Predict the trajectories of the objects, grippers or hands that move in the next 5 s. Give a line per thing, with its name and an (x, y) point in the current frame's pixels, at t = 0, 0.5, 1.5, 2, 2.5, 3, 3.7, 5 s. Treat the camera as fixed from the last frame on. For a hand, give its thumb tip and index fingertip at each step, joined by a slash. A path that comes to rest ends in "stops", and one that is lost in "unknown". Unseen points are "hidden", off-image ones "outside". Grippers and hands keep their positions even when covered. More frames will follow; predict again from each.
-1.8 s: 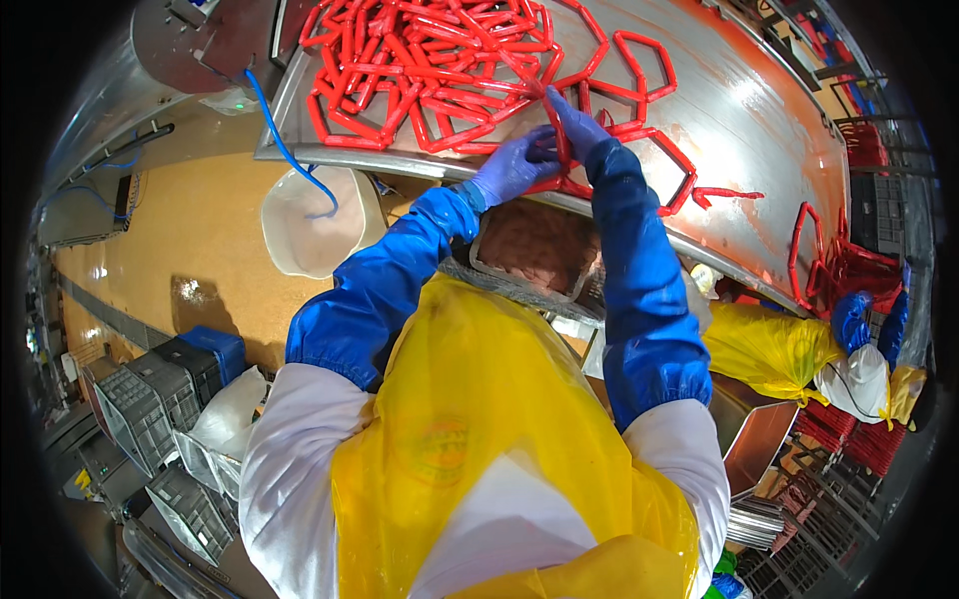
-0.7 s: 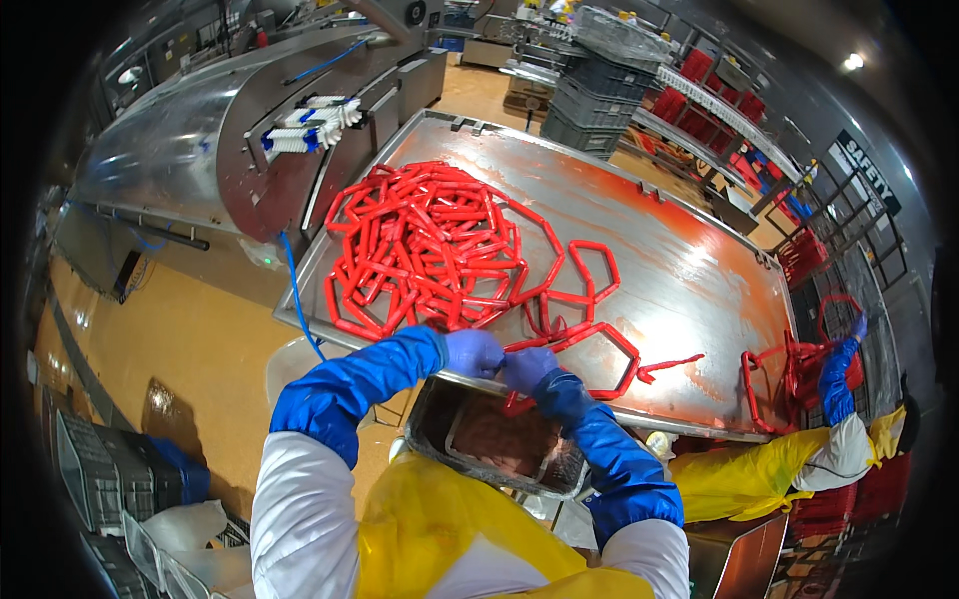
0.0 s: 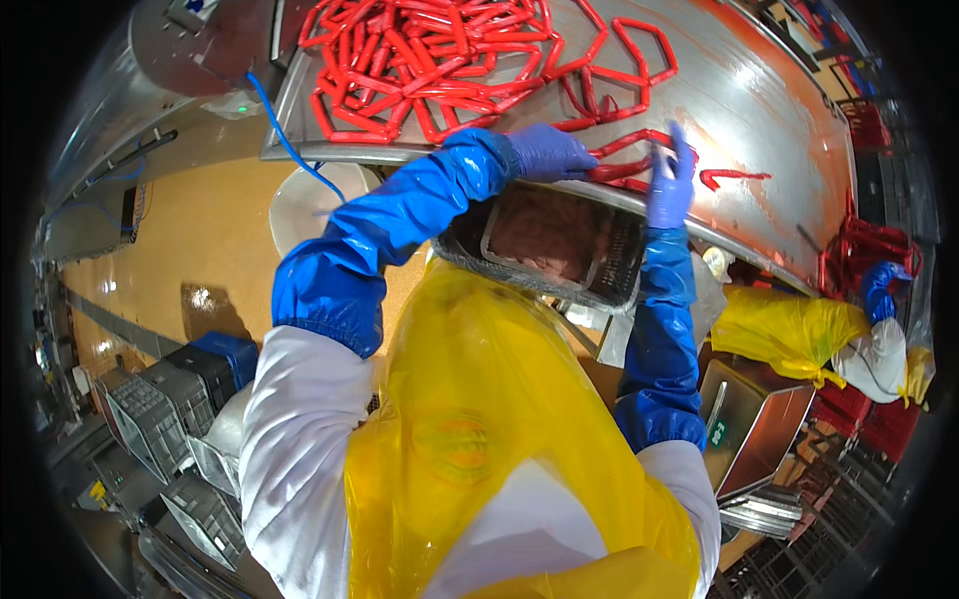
large pile of red sausage links: (412, 60) (412, 60) (412, 60) (412, 60) (412, 60) (412, 60) (416, 40) (431, 30)
short string of red sausages: (629, 160) (610, 152) (691, 212) (619, 280) (691, 299) (688, 299) (697, 295) (697, 295)
left hand: (581, 177)/(586, 167) (510, 170)/(517, 161) (562, 246)/(557, 236) (590, 248)/(587, 230) (654, 277)/(648, 274) (649, 264)/(640, 241) (503, 136)/(501, 123) (484, 125)/(492, 108)
right hand: (644, 147)/(655, 130) (529, 197)/(529, 197) (911, 203)/(891, 174) (617, 295)/(630, 275) (720, 305)/(721, 305) (713, 318)/(714, 326) (506, 126)/(504, 127) (729, 122)/(726, 129)

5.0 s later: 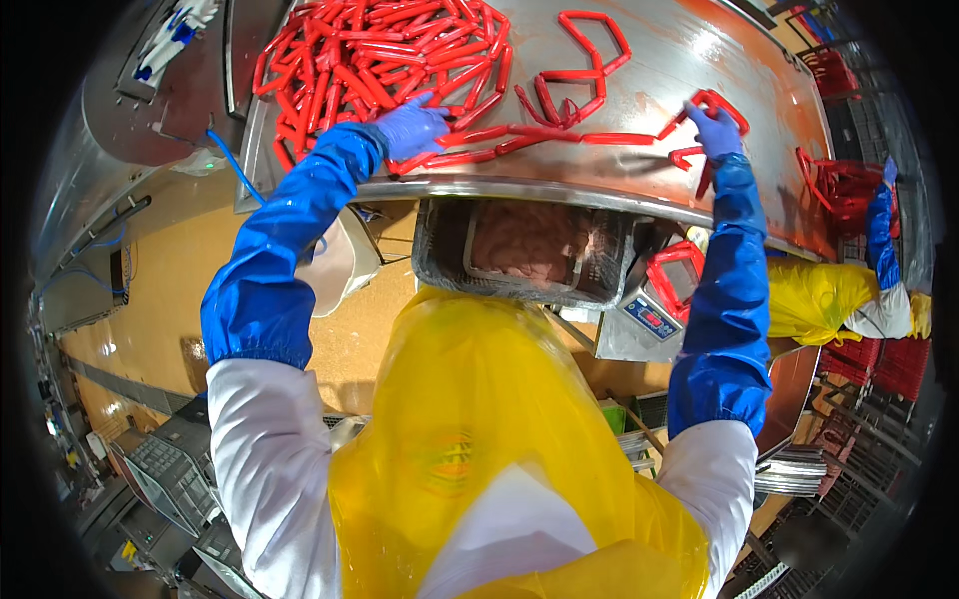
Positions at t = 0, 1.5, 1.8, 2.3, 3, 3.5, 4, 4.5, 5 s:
large pile of red sausage links: (375, 63) (420, 77) (421, 72) (387, 71) (359, 60) (421, 49) (578, 69) (821, 141) (821, 141)
red sausage end with loose casing: (685, 154) (685, 154) (685, 154) (685, 154) (685, 154) (695, 161) (693, 206) (588, 251) (501, 259)
left hand: (443, 151)/(447, 132) (520, 165)/(514, 176) (512, 152)/(509, 164) (494, 175)/(501, 186) (299, 83)/(288, 75) (371, 41)/(360, 30) (602, 29)/(572, 10) (460, 105)/(448, 78) (228, 170)/(225, 174)
right hand: (686, 100)/(684, 107) (508, 184)/(504, 184) (530, 207)/(527, 205) (500, 167)/(492, 171) (392, 22)/(387, 14) (703, 178)/(705, 158) (686, 214)/(686, 198) (592, 271)/(579, 283) (506, 279)/(503, 288)

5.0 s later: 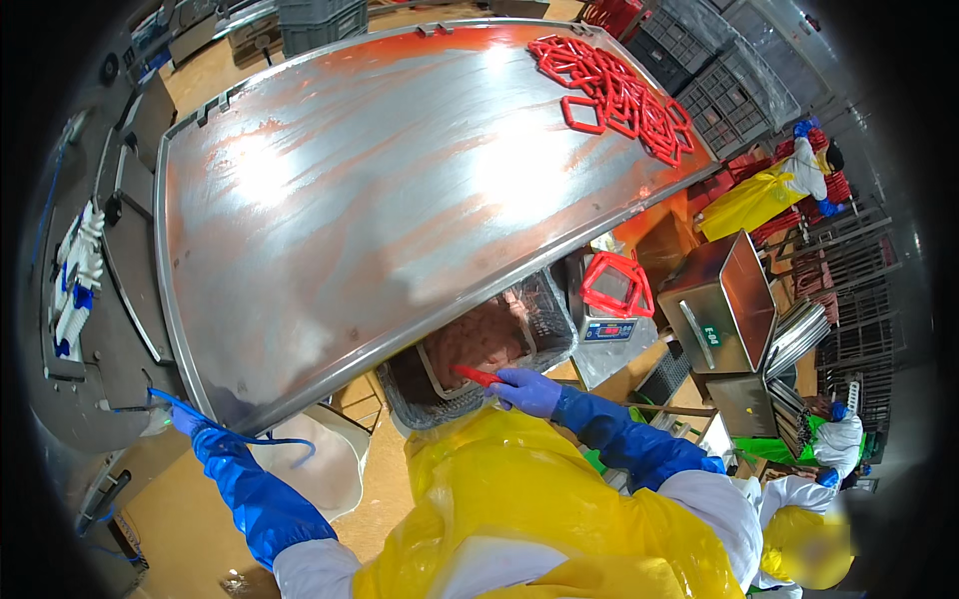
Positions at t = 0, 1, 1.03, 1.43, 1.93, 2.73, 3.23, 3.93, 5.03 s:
red sausage end with loose casing: (478, 376) (482, 392) (486, 389) (507, 378) (533, 364) (521, 370) (602, 375) (476, 403) outside
left hand: (178, 402)/(177, 406) (351, 391)/(350, 378) (371, 388)/(370, 374) (512, 384)/(520, 349) (516, 373)/(512, 366) (512, 381)/(509, 376) (471, 356)/(472, 345) (476, 356)/(473, 344) (319, 461)/(306, 456)
right hand: (491, 389)/(491, 396) (485, 391)/(485, 392) (486, 389)/(487, 391) (498, 378)/(489, 373) (516, 365)/(514, 364) (512, 370)/(514, 371) (640, 273)/(639, 289) (491, 330)/(486, 330) (441, 347)/(441, 340)

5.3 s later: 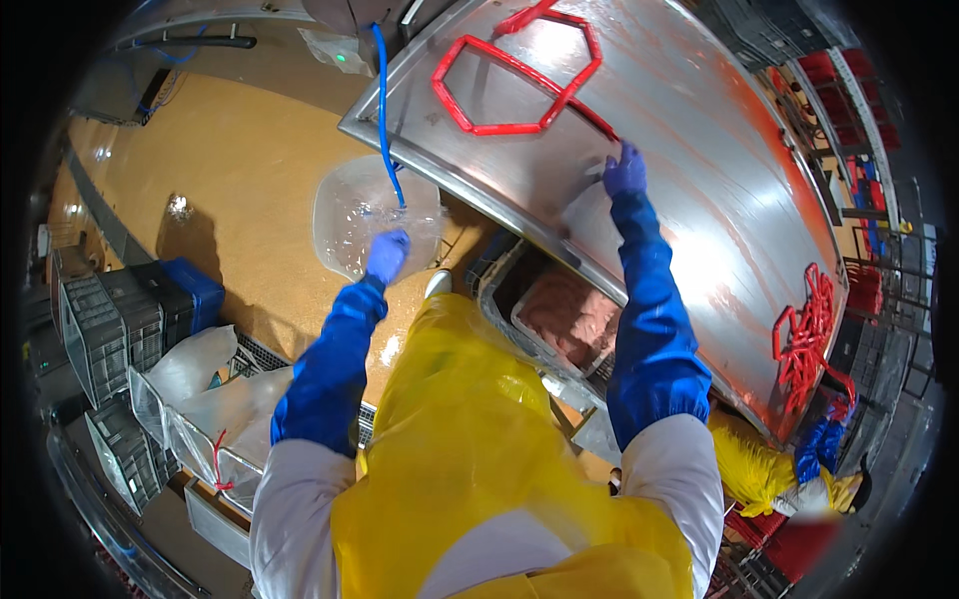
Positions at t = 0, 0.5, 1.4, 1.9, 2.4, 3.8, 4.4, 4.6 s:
string of red sausages with loose casing end: (517, 87) (600, 119) (658, 277) (673, 280) (605, 234) (590, 311) (602, 290) (616, 291)
left hand: (407, 246)/(405, 245) (512, 182)/(523, 206) (563, 320)/(546, 328) (600, 321)/(597, 330) (377, 70)/(367, 67) (555, 292)/(553, 298) (560, 295)/(556, 297) (569, 288)/(568, 296)
right hand: (607, 155)/(621, 140) (547, 224)/(545, 226) (545, 335)/(547, 335) (583, 351)/(568, 347) (606, 359)/(592, 353) (586, 351)/(576, 353) (549, 353)/(536, 364) (562, 352)/(570, 347)

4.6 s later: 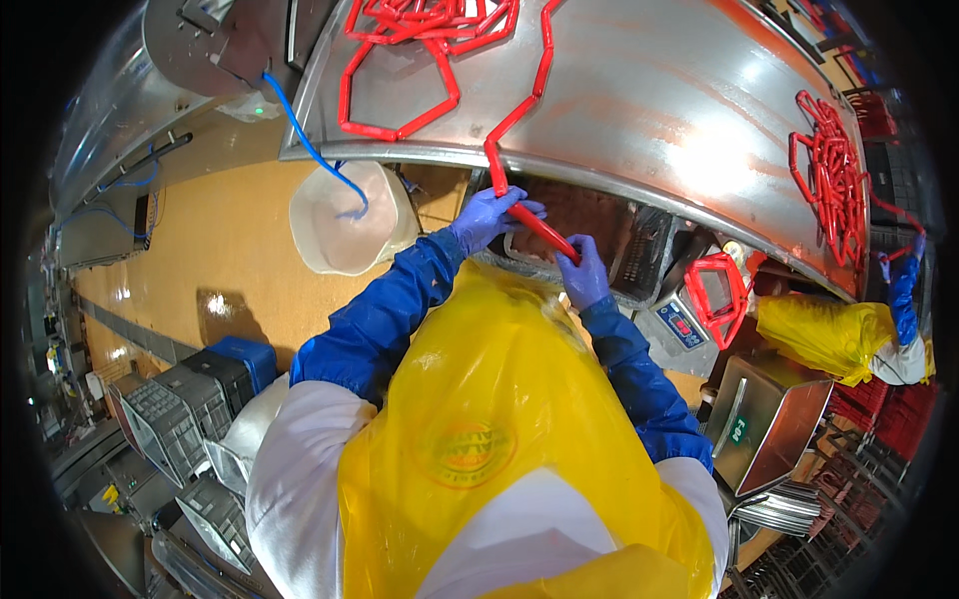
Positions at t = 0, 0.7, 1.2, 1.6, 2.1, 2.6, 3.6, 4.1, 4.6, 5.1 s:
string of red sausages with loose casing end: (498, 142) (519, 123) (565, 199) (671, 184) (748, 125) stops
long tangled chain of red sausages: (420, 37) (420, 37) (420, 37) (416, 14) (440, 19) (488, 7) (457, 31) (458, 28) (404, 47) (408, 48)
left hand: (518, 186)/(527, 197) (565, 191)/(548, 195) (556, 203)/(562, 197) (519, 73)/(513, 73) (566, 140)/(561, 131) (595, 160)/(578, 155) (583, 157)/(578, 167) (598, 146)/(594, 146) (585, 113)/(584, 123) (572, 136)/(566, 143)
right hand: (553, 258)/(560, 249) (574, 265)/(566, 265) (695, 311)/(692, 315) (834, 323)/(825, 336) (736, 143)/(734, 162) (679, 125)/(655, 123) (588, 176)/(587, 168) (595, 149)/(598, 149) (580, 214)/(578, 213) (562, 157)/(565, 154)

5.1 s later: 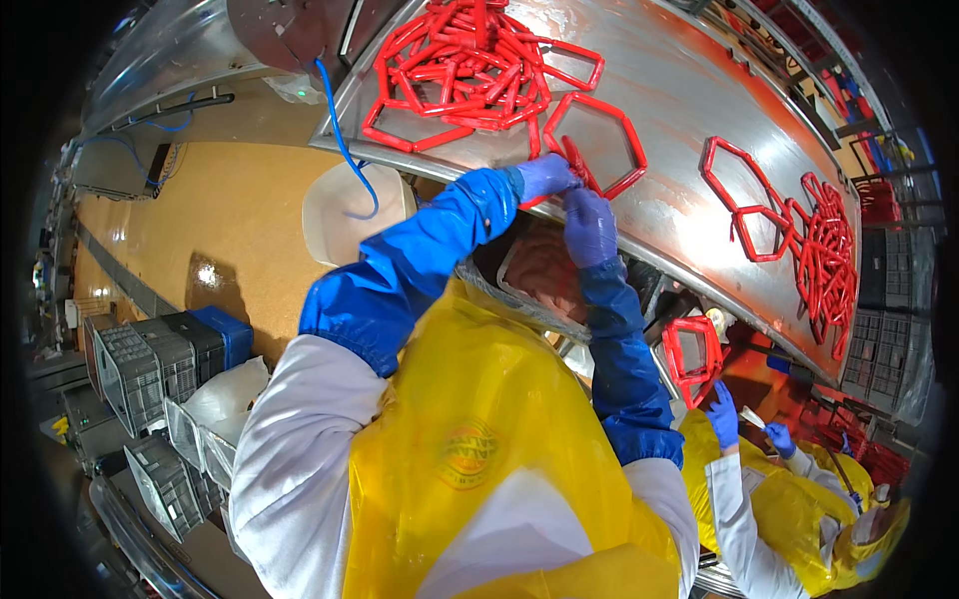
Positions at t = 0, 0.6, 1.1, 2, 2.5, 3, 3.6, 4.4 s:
long tangled chain of red sausages: (465, 72) (513, 69) (505, 66) (432, 52) (473, 73) stops
left hand: (584, 187)/(578, 192) (566, 185)/(569, 194) (589, 141)/(595, 107) (349, 233)/(347, 237) (282, 67)/(294, 50) (375, 208)/(378, 212) (412, 338)/(426, 320) (409, 257)/(397, 248)
right hand: (571, 203)/(574, 201) (573, 185)/(577, 190) (620, 151)/(624, 149) (479, 122)/(478, 120) (356, 38)/(340, 37) (474, 178)/(471, 176) (504, 366)/(499, 346) (546, 199)/(557, 181)

